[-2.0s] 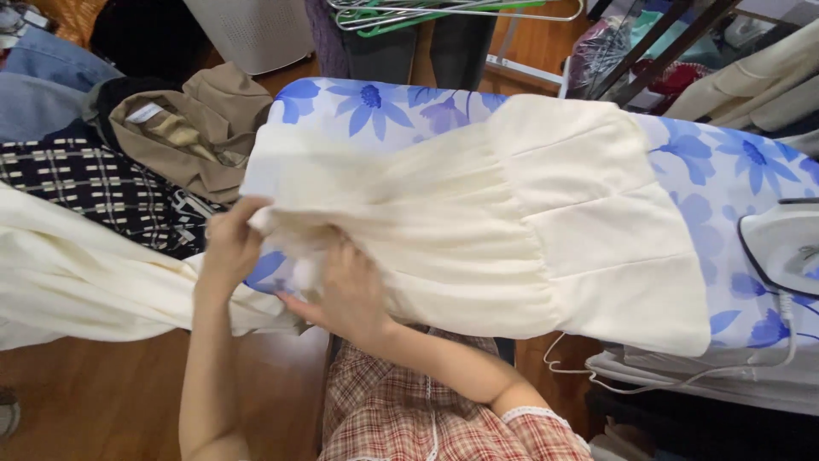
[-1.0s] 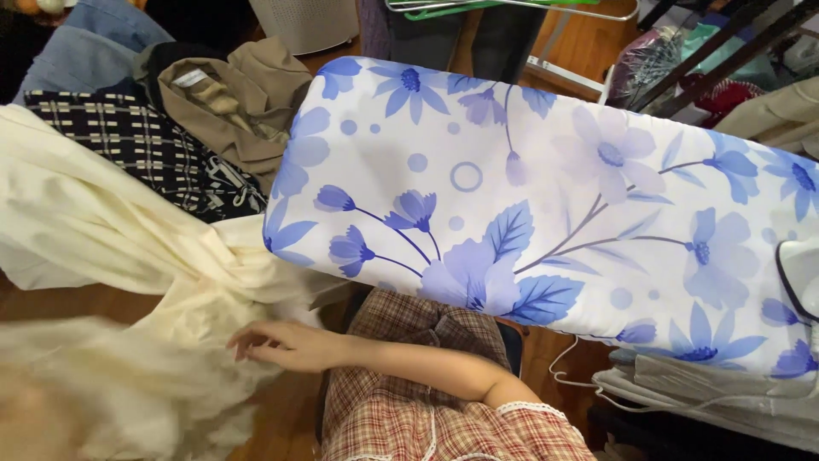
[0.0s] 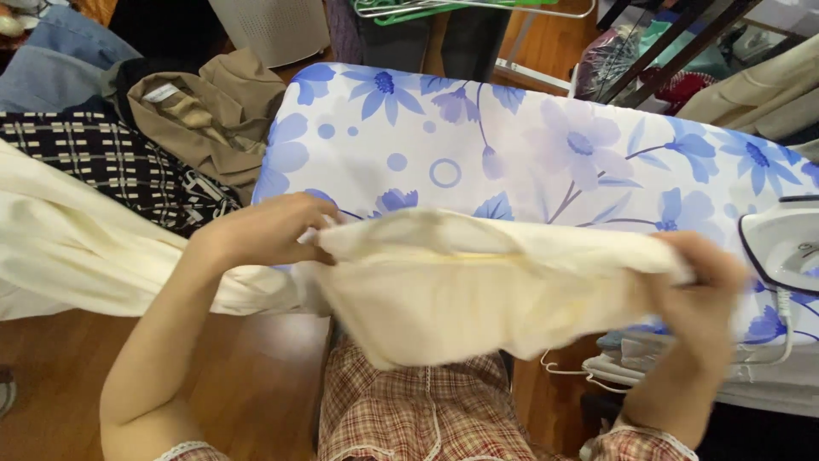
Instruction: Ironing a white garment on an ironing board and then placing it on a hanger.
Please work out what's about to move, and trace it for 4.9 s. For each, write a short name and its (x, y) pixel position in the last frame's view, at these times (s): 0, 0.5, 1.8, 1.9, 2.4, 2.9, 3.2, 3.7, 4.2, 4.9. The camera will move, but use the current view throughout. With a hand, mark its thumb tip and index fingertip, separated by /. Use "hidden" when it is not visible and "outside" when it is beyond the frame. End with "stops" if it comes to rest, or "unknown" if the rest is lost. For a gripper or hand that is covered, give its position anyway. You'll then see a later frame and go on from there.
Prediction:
cream pleated dress: (473, 295) (526, 233) (466, 247) stops
bunch of silver wire hangers: (469, 0) (469, 0) outside outside outside outside outside outside outside outside
left hand: (332, 263)/(320, 258) (385, 120)/(371, 145) (436, 138)/(426, 101) stops
right hand: (650, 261)/(648, 247) (709, 139)/(718, 139) outside outside outside outside outside outside outside outside

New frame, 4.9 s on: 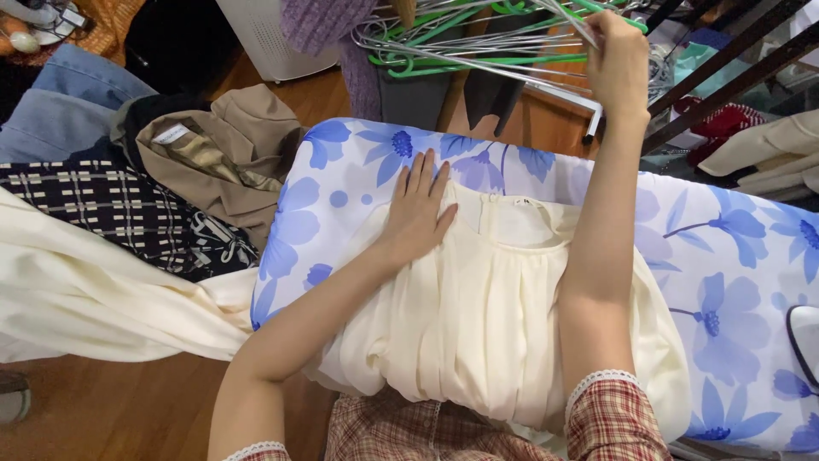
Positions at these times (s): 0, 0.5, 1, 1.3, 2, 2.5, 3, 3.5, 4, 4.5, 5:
silver wire hanger: hidden (565, 84) (420, 147) (436, 159) (437, 159) (445, 160) (443, 160) (449, 161) (424, 148) (420, 149) (423, 142)
bunch of silver wire hangers: (518, 45) (569, 79) (424, 138) (441, 137) (466, 123) (498, 111) (471, 130) (507, 115) (514, 107) (513, 127) (511, 125)
left hand: (456, 202)/(447, 162) (473, 211)/(464, 148) (441, 166)/(445, 148) (442, 170)/(449, 152) (438, 165)/(446, 153) (448, 173)/(456, 164) (448, 171)/(460, 146) (437, 166)/(469, 137) (421, 157)/(425, 109) (428, 158)/(432, 120) (416, 164)/(417, 129)
right hand: (587, 33)/(585, 29) (670, 74)/(683, 68) (496, 208)/(509, 188) (528, 163)/(510, 155) (612, 127)/(588, 130) (640, 132)/(616, 139) (539, 161)/(528, 149) (597, 129)/(591, 133) (587, 154)/(581, 152) (582, 159)/(577, 153) (549, 164)/(550, 158)

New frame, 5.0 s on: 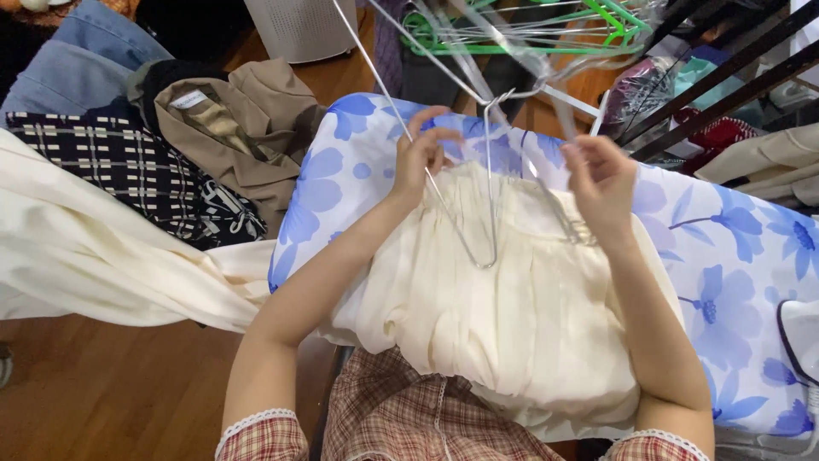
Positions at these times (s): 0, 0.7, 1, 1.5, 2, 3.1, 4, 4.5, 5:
cream pleated dress: (489, 301) (489, 301) (489, 301) (489, 301) (489, 301) (492, 306) (501, 299) stops
silver wire hanger: (442, 122) (454, 153) (446, 141) (468, 142) (462, 138) (611, 164) (555, 148) (490, 170) (495, 176)
bunch of silver wire hangers: (537, 102) (584, 52) (535, 29) (525, 26) stops
left hand: (434, 143)/(437, 109) (427, 113)/(441, 115) (419, 112)/(431, 122) (420, 111)/(432, 127) (410, 111)/(423, 124) (476, 178)/(475, 179) (475, 165)/(503, 140) (475, 141)/(490, 137) (485, 157)/(491, 141)
right hand: (565, 148)/(566, 143) (652, 45)/(641, 64) (607, 20)/(606, 28) (607, 70)/(638, 7) (565, 103)/(547, 80) (609, 111)/(595, 122) (607, 209)/(654, 173) (599, 208)/(609, 152) (595, 203)/(627, 193)

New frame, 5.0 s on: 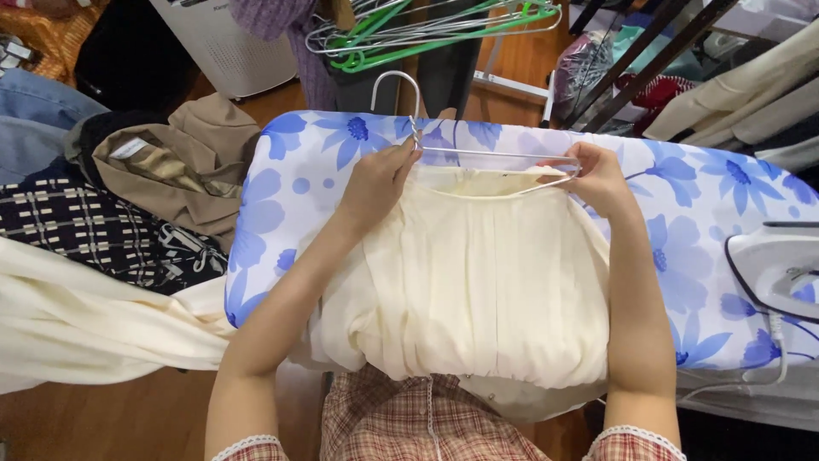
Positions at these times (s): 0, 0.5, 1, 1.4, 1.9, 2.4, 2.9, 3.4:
cream pleated dress: (467, 292) (461, 292) (468, 295) (468, 297) (465, 296) (471, 292) (473, 301) (486, 303)
silver wire hanger: (435, 173) (426, 184) (414, 187) (411, 196) (410, 193) (444, 174) (477, 199) (530, 179)
left hand: (418, 156)/(421, 140) (404, 170)/(389, 128) (474, 174)/(485, 171) (485, 182)/(479, 188) (479, 182)/(481, 178) (410, 191)/(400, 185) (419, 213)/(429, 220) (418, 220)/(425, 190)
right hand: (536, 182)/(564, 167) (526, 178)/(516, 169) (522, 202)/(520, 167) (526, 201)/(519, 184) (502, 193)/(491, 179) (533, 174)/(518, 168) (478, 175)/(468, 178) (543, 135)/(525, 152)

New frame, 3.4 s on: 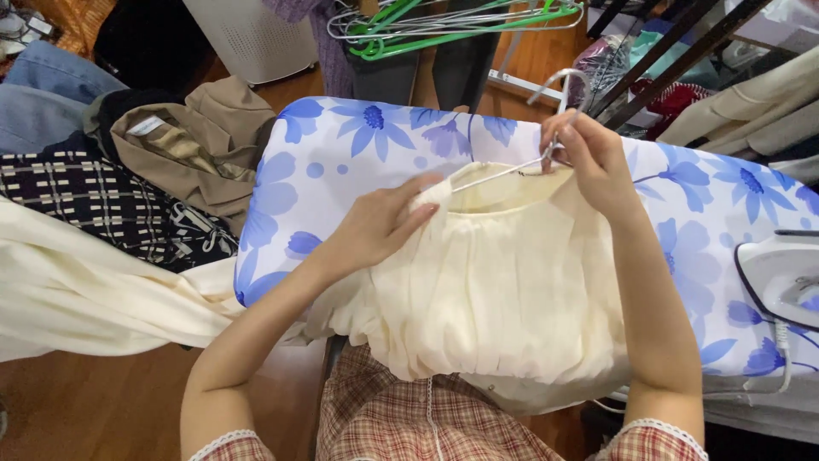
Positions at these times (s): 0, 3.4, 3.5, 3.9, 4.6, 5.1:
cream pleated dress: (493, 295) (263, 52) (250, 56) (276, 63) stops
cream garment: (90, 289) (90, 289) (90, 289) (90, 289) (90, 289) (67, 281)
left hand: (430, 207)/(438, 177) (232, 204)/(232, 183) (237, 203)/(218, 171) (275, 193)/(261, 173) (198, 265)/(169, 254) (110, 251)/(115, 257)

